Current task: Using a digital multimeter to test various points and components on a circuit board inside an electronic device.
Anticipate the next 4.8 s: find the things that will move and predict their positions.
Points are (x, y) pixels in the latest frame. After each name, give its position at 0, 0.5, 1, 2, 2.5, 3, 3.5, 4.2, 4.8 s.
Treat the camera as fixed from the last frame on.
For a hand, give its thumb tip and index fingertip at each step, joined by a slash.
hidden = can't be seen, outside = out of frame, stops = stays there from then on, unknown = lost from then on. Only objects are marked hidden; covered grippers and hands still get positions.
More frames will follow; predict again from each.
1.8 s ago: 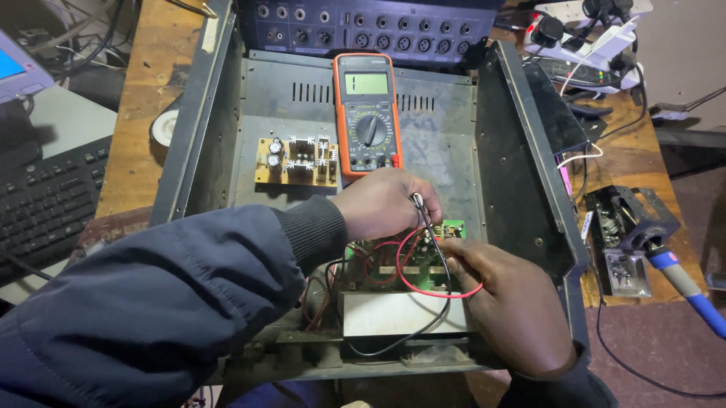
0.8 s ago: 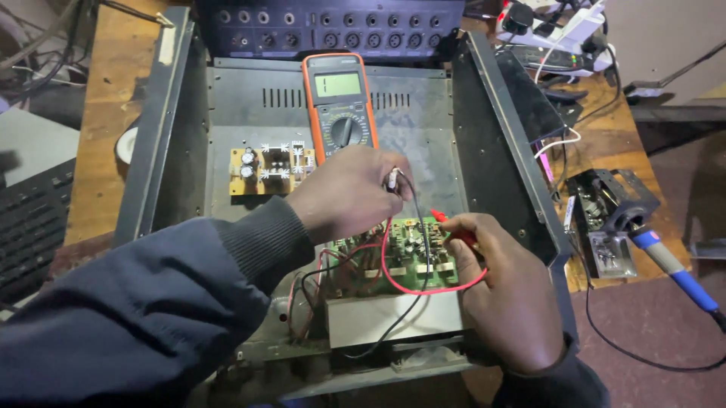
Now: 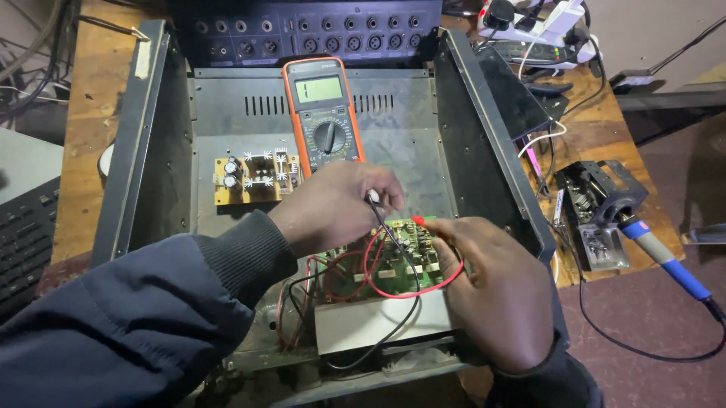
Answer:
black multimeter probe: (373, 201) (384, 214) (386, 218) stops
left hand: (381, 208)/(399, 216) (385, 219)/(407, 230) (381, 223)/(406, 235) (376, 223)/(406, 235) (374, 223)/(404, 237) (374, 222)/(407, 233) (374, 222)/(406, 234) (378, 224)/(406, 235) (380, 225)/(406, 237)

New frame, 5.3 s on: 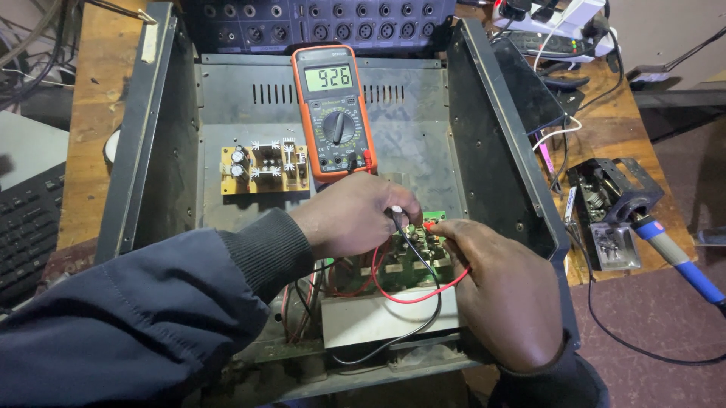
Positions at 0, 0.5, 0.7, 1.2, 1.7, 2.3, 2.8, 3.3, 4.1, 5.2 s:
red multimeter probe: (434, 229) (435, 230) (433, 229) (435, 228) (453, 221) (521, 281) (449, 267) (429, 274) (428, 267) (427, 267)
black multimeter probe: (397, 213) (396, 213) (395, 213) (395, 212) (397, 196) (349, 263) (302, 329) (281, 352) (280, 339) (291, 344)
left hand: (395, 217)/(417, 227) (387, 217)/(415, 228) (398, 216)/(416, 228) (384, 218)/(414, 230) (409, 199)/(418, 211) (341, 301)/(353, 277) (281, 355)/(317, 323) (310, 333)/(305, 347) (282, 353)/(306, 340) (312, 349)/(319, 333)
right hand: (445, 246)/(432, 230) (445, 245)/(431, 229) (445, 246)/(430, 230) (442, 250)/(430, 229) (469, 233)/(452, 222) (519, 280)/(514, 275) (437, 271)/(422, 254) (422, 287)/(405, 261) (423, 282)/(405, 255) (424, 288)/(404, 257)

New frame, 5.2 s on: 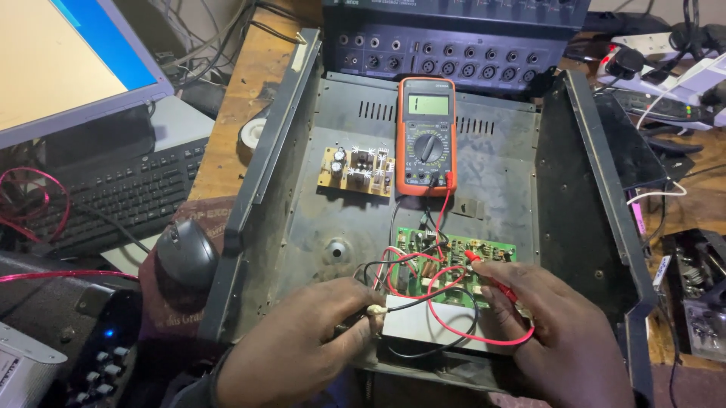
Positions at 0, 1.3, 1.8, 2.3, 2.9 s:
black multimeter probe: (362, 314) (364, 312) (364, 307) (363, 306) (328, 284)
left hand: (381, 321)/(386, 314) (377, 320)/(390, 307) (376, 314)/(388, 305) (377, 314)/(387, 304) (360, 256)/(345, 270)

